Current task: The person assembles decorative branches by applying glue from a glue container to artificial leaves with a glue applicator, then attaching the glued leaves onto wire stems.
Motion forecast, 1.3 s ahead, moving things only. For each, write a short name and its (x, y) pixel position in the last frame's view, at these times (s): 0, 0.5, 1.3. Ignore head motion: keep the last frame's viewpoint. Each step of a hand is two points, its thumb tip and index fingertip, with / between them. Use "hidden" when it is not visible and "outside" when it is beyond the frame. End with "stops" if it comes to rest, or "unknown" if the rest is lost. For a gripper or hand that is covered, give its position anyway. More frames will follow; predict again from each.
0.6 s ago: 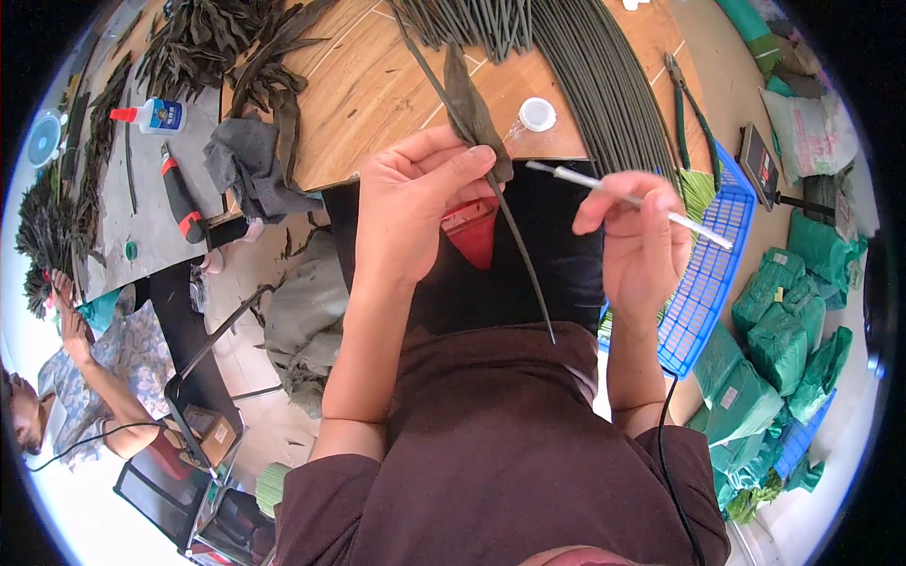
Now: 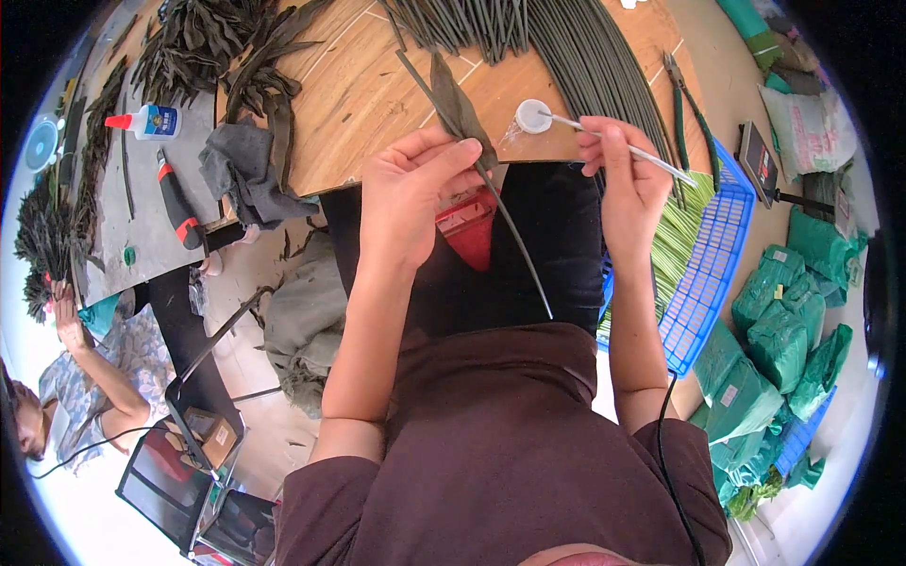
thin white glue applicator: (617, 144) (624, 171) (621, 183)
left hand: (470, 145)/(473, 137) (486, 139)/(490, 131) (469, 138)/(477, 121)
right hand: (612, 131)/(587, 124) (646, 157)/(601, 155) (628, 205)/(601, 180)

